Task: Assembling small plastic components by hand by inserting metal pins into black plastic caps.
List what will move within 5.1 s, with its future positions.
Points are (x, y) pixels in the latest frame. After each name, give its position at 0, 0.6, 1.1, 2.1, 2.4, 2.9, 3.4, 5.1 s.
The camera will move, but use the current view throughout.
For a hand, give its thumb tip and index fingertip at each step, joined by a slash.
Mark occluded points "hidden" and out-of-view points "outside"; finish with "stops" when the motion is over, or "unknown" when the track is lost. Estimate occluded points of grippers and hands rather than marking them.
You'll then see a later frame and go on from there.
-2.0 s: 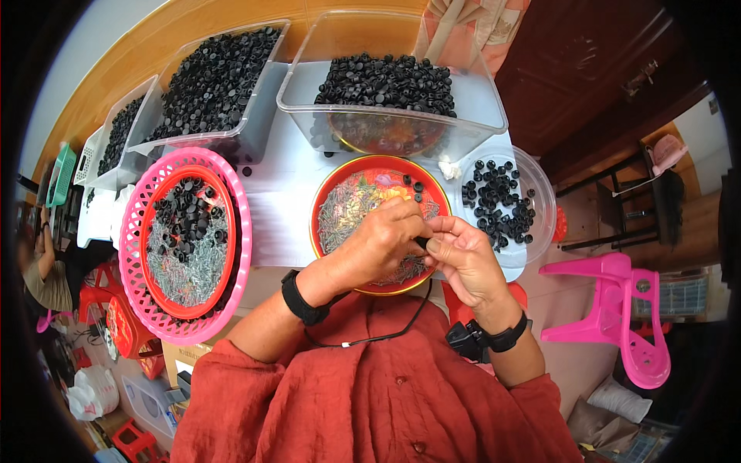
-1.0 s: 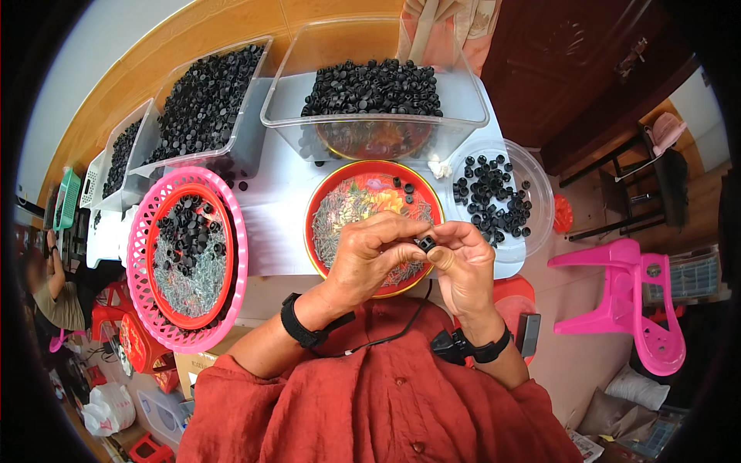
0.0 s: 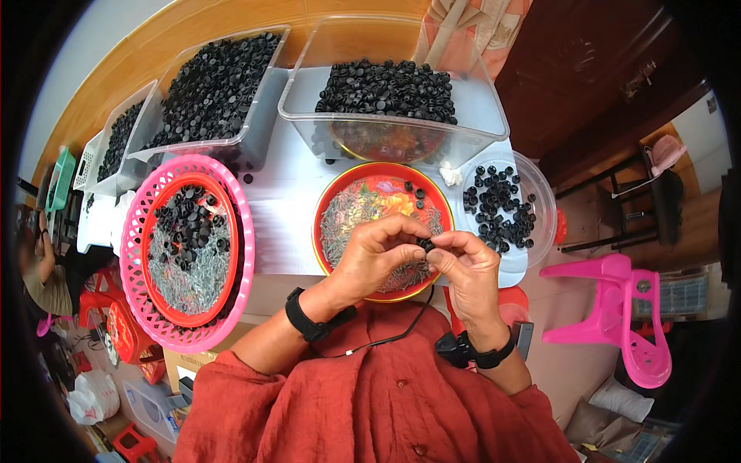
black plastic cap assembly: (425, 244) (423, 238) (425, 231) (427, 230) (431, 229) (439, 226) (440, 225) (448, 235)
left hand: (423, 253)/(427, 237) (424, 248)/(427, 230) (418, 240)/(426, 222) (422, 236)/(431, 219) (426, 236)/(436, 219) (433, 231)/(438, 217) (431, 229)/(440, 213) (444, 242)/(451, 223)
right hand: (432, 252)/(435, 240) (434, 247)/(437, 235) (440, 238)/(442, 227) (442, 235)/(439, 226) (444, 237)/(443, 229) (444, 237)/(449, 225) (442, 235)/(443, 216) (464, 236)/(442, 236)

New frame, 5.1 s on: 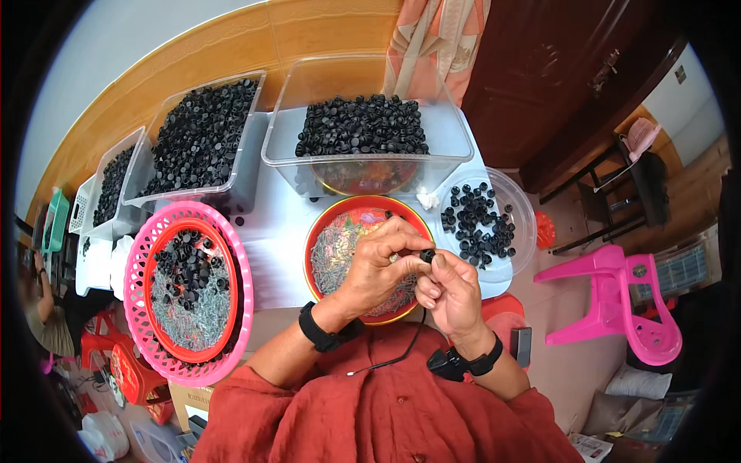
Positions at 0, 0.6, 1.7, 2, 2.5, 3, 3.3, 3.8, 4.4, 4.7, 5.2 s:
black plastic cap assembly: (427, 256) (428, 258) (430, 258) (430, 254) (430, 251) (425, 261) (431, 260) (422, 264) (414, 256) stops
left hand: (425, 263)/(429, 245) (425, 266)/(433, 248) (424, 267)/(435, 245) (429, 272)/(434, 243) (428, 270)/(432, 244) (415, 262)/(422, 251) (421, 271)/(434, 243) (416, 269)/(422, 255) (405, 261)/(413, 247) stops
right hand: (442, 255)/(422, 258) (443, 256)/(426, 265) (437, 257)/(426, 260) (430, 261)/(427, 251) (425, 263)/(432, 247) (421, 270)/(430, 246) (422, 271)/(434, 249) (428, 270)/(426, 260) (431, 260)/(428, 249) (431, 257)/(430, 246) (423, 261)/(422, 251)

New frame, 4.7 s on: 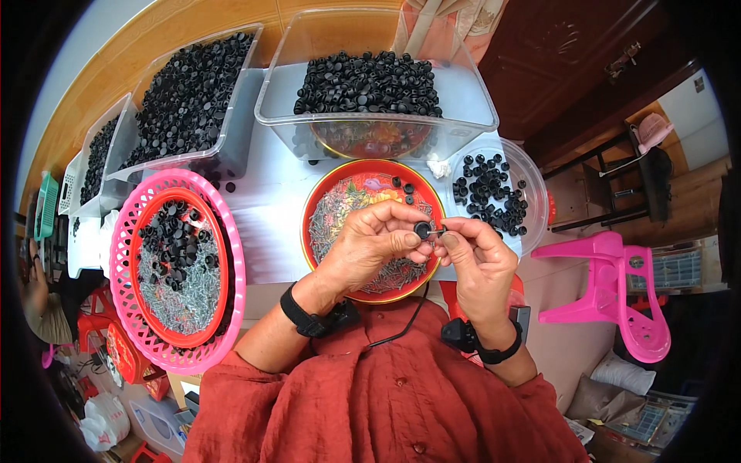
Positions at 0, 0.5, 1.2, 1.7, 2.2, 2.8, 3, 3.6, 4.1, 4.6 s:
black plastic cap assembly: (423, 230) (421, 232) (418, 232) (416, 228) (417, 228) (422, 227) (423, 233) (429, 233) (435, 245) (428, 251)
left hand: (413, 234)/(422, 218) (415, 239)/(420, 223) (416, 241)/(415, 224) (413, 237)/(415, 221) (410, 233)/(412, 215) (422, 245)/(417, 211) (430, 250)/(418, 213) (433, 243)/(436, 219) (436, 257)/(439, 228) (432, 258)/(432, 238)
right hand: (446, 235)/(445, 222) (437, 239)/(436, 227) (429, 234)/(432, 229) (429, 228)/(428, 226) (426, 228)/(427, 225) (427, 229)/(434, 220) (428, 235)/(439, 224) (442, 241)/(443, 226) (442, 251)/(445, 235) (445, 260)/(441, 243)

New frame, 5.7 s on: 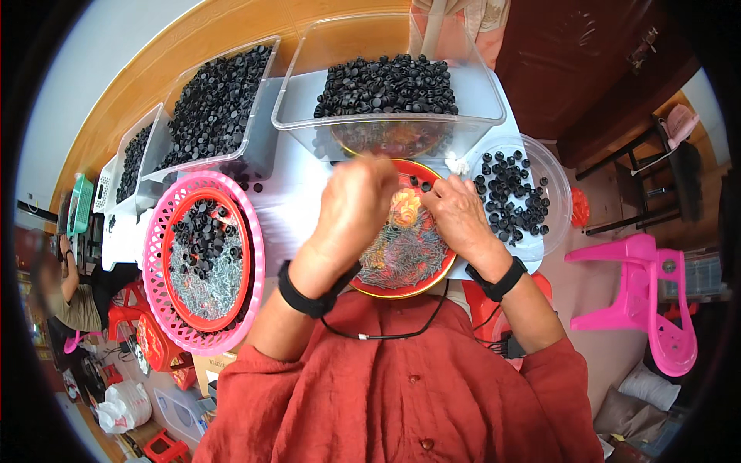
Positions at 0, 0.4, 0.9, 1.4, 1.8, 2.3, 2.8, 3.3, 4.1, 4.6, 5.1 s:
small black plastic cap: (428, 212) (429, 217) hidden hidden hidden (427, 257) (417, 238) (417, 226) (413, 225) (417, 233) (438, 223)
thin metal pin: hidden hidden hidden hidden hidden (399, 241) (401, 233) (408, 224) hidden hidden (397, 223)
left hand: (387, 183)/(387, 176) (378, 218)/(377, 211) (391, 162)/(390, 165) (417, 171)/(412, 174) (406, 192)/(404, 193) (384, 234)/(392, 229) (395, 229)/(397, 225) (403, 222)/(402, 219) (403, 222)/(400, 219) (410, 233)/(407, 230) (408, 230)/(405, 215)
right hand: (432, 212)/(430, 207) (430, 225)/(428, 215) (396, 338)/(393, 341) (426, 338)/(426, 338) (382, 312)/(385, 305) (427, 268)/(426, 250) (415, 249)/(419, 231) (415, 236)/(418, 217) (411, 232)/(413, 216) (414, 241)/(416, 227) (446, 225)/(442, 219)

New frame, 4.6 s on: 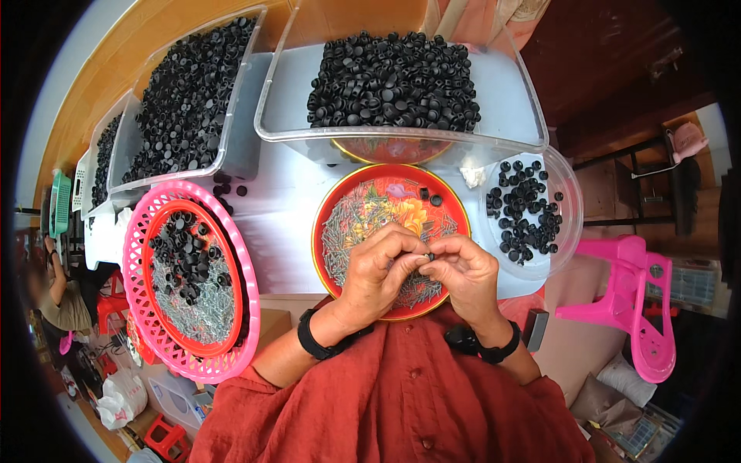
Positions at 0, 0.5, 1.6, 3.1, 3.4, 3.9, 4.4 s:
small black plastic cap: (430, 256) (453, 245) (471, 244) (437, 273) (435, 273) (432, 268) (432, 267)
small black plastic cap: (424, 193) (424, 193) (433, 215) (430, 274) (428, 273) (426, 269) (425, 268)
thin metal pin: hidden (408, 242) (417, 212) hidden hidden hidden hidden
left hand: (423, 257)/(421, 254) (419, 251)/(417, 234) (425, 225)/(433, 206) (430, 279)/(432, 267) (422, 277)/(426, 262) (420, 274)/(424, 260) (422, 273)/(420, 253)
right hand: (426, 263)/(429, 248) (461, 249)/(458, 240) (481, 246)/(474, 235) (441, 281)/(445, 270) (440, 280)/(444, 270) (439, 276)/(441, 267) (443, 267)/(442, 260)

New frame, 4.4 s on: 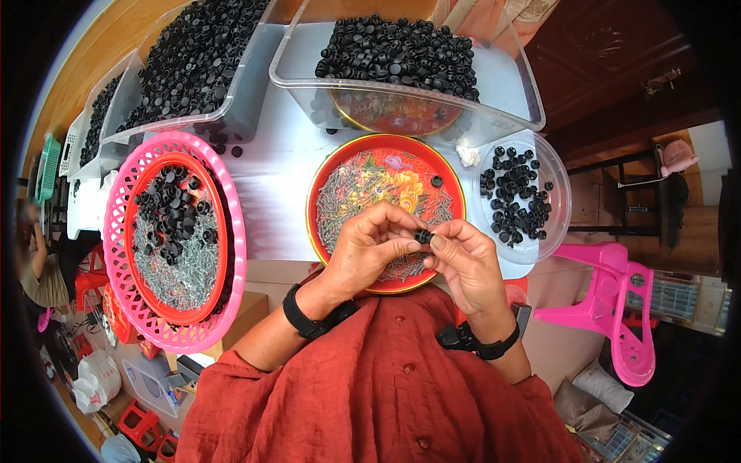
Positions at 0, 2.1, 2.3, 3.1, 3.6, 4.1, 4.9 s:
left hand: (416, 243)/(416, 222) (417, 240)/(415, 210) (416, 240)/(416, 209) (412, 238)/(413, 216) (412, 243)/(415, 225) (426, 253)/(418, 223) (384, 248)/(388, 225)
right hand: (438, 237)/(436, 231) (432, 238)/(431, 226) (433, 237)/(431, 227) (434, 242)/(433, 234) (430, 245)/(431, 234) (430, 241)/(440, 229) (413, 201)/(404, 180)

